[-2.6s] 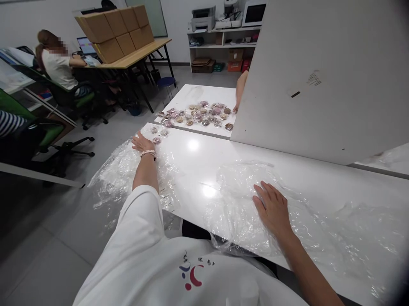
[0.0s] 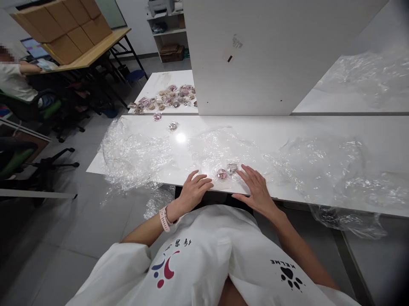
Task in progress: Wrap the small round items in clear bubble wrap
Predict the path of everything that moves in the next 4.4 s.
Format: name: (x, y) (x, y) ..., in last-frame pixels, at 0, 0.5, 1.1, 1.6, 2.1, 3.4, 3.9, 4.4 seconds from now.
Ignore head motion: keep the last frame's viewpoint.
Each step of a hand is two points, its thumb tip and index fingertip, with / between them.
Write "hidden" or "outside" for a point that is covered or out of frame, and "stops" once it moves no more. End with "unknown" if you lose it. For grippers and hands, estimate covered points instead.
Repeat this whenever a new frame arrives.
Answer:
clear bubble wrap sheet: (224, 157) (229, 154) (229, 154) (228, 155) (224, 149) (236, 160) (274, 130) (307, 104)
left hand: (205, 185)/(214, 185) (226, 144)/(227, 146) (229, 165)/(231, 160) (218, 157)/(223, 151) (214, 145)/(213, 144) (230, 159)/(224, 160) (203, 169)/(203, 163) (203, 169)/(203, 163)
right hand: (233, 192)/(235, 170) (239, 165)/(237, 166) (236, 170)/(236, 157) (236, 154)/(235, 150) (233, 147)/(231, 149) (242, 163)/(241, 158) unknown

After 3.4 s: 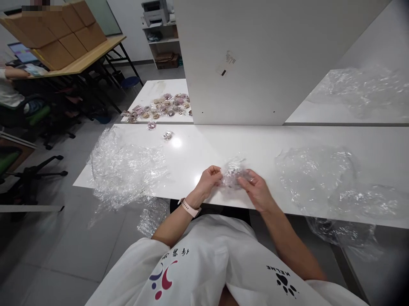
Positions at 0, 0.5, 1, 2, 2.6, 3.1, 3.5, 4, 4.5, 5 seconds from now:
clear bubble wrap sheet: (233, 174) (270, 142) (298, 117) (298, 117) (298, 117) (298, 117) (298, 117) (298, 117) (298, 117) hidden
clear bubble wrap sheet: (325, 183) (325, 183) (330, 178) (241, 180) (236, 178) (243, 174) (243, 174) (243, 174) (243, 174) (240, 177)
small round shiny item: (168, 135) (168, 135) (168, 135) (168, 135) (168, 135) (167, 127) (177, 128) (201, 131) (225, 188) (225, 188)
small round pink item: (151, 126) (151, 126) (151, 126) (151, 126) (151, 126) (151, 126) (146, 121) (165, 140) (217, 192) (217, 192)
left hand: (226, 173)/(221, 174) (199, 182)/(199, 176) (198, 182)/(198, 175) (213, 195)/(210, 174) (214, 178)/(211, 170) (170, 134)/(171, 129) (156, 120)/(155, 122) (203, 136)/(208, 128) (210, 212)/(218, 191) (201, 192)/(202, 192)

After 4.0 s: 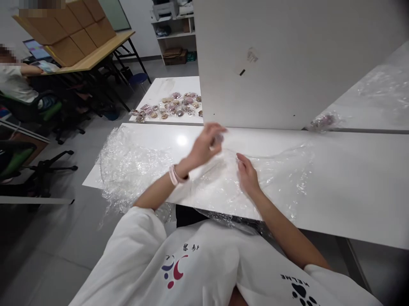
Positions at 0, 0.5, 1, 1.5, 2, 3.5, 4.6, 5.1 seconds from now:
clear bubble wrap sheet: (256, 183) (256, 183) (254, 186) (244, 175) (244, 182) (242, 175) (342, 124) (322, 123)
small round shiny item: (217, 139) (246, 208) (246, 208) (246, 208) hidden hidden hidden hidden
small round pink item: (176, 145) (238, 213) (238, 213) (238, 213) hidden hidden hidden hidden
left hand: (216, 142)/(222, 133) (222, 223)/(231, 202) (213, 203)/(213, 202) (210, 179)/(212, 173) (219, 188)/(224, 182) (217, 171)/(218, 162) (213, 192)/(211, 181) (211, 192)/(213, 179)
right hand: (239, 164)/(236, 155) (268, 210)/(262, 196) (276, 224)/(271, 220) (271, 179)/(272, 171) (251, 191)/(245, 191) (257, 189)/(258, 177) (341, 117)/(339, 111) unknown

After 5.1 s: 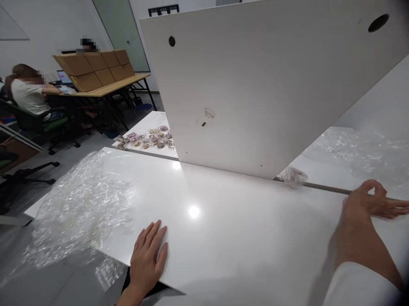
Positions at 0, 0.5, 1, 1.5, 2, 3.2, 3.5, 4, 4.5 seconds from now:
clear bubble wrap sheet: hidden hidden (241, 251) (195, 230) (195, 227) (191, 225) stops
left hand: (163, 244)/(167, 227) (164, 243)/(168, 225) (158, 234)/(165, 222) (150, 250)/(151, 237) (145, 201)/(148, 195) (180, 150)/(181, 144) (177, 157)/(179, 152) (173, 158)/(174, 150) (164, 157)/(170, 151)

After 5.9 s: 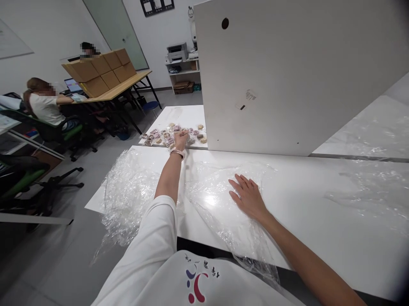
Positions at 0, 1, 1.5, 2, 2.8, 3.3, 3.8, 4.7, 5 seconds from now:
clear bubble wrap sheet: (230, 204) (230, 204) (236, 208) (231, 198) (233, 216) (232, 218) (229, 205) (245, 236) (291, 200)
small round shiny item: hidden hidden (233, 211) (233, 211) (233, 228) (233, 229) hidden hidden hidden
left hand: (189, 134)/(187, 133) (249, 232)/(242, 201) (231, 252)/(229, 243) (207, 208)/(205, 197) (216, 217)/(212, 207) (214, 248)/(219, 228) (212, 202)/(215, 191) (243, 226)/(245, 218) (232, 224)/(232, 210)
right hand: (232, 192)/(229, 182) (238, 191)/(232, 182) (271, 265)/(259, 246) (239, 188)/(236, 181) (238, 218)/(241, 220) (239, 238)/(232, 223) (240, 203)/(238, 198) (265, 237)/(249, 214) (287, 202)/(297, 183)

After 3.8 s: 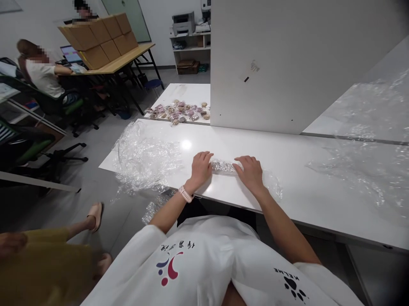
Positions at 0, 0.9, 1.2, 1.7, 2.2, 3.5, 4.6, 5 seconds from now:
clear bubble wrap sheet: (225, 168) (236, 185) (276, 161) (304, 139) stops
clear bubble wrap sheet: hidden (406, 170) (406, 170) (406, 170) hidden (242, 168) stops
small round brownish item: hidden hidden hidden hidden hidden hidden (216, 134) (227, 167)
left hand: (211, 163)/(214, 155) (235, 175)/(238, 171) (226, 176)/(227, 167) (217, 177)/(221, 173) (219, 176)/(222, 173) (189, 121)/(183, 114) (215, 138)/(219, 132) (227, 148)/(226, 142)
right hand: (234, 164)/(233, 161) (251, 178)/(241, 168) (273, 160)/(284, 148) (322, 139)/(367, 133) unknown

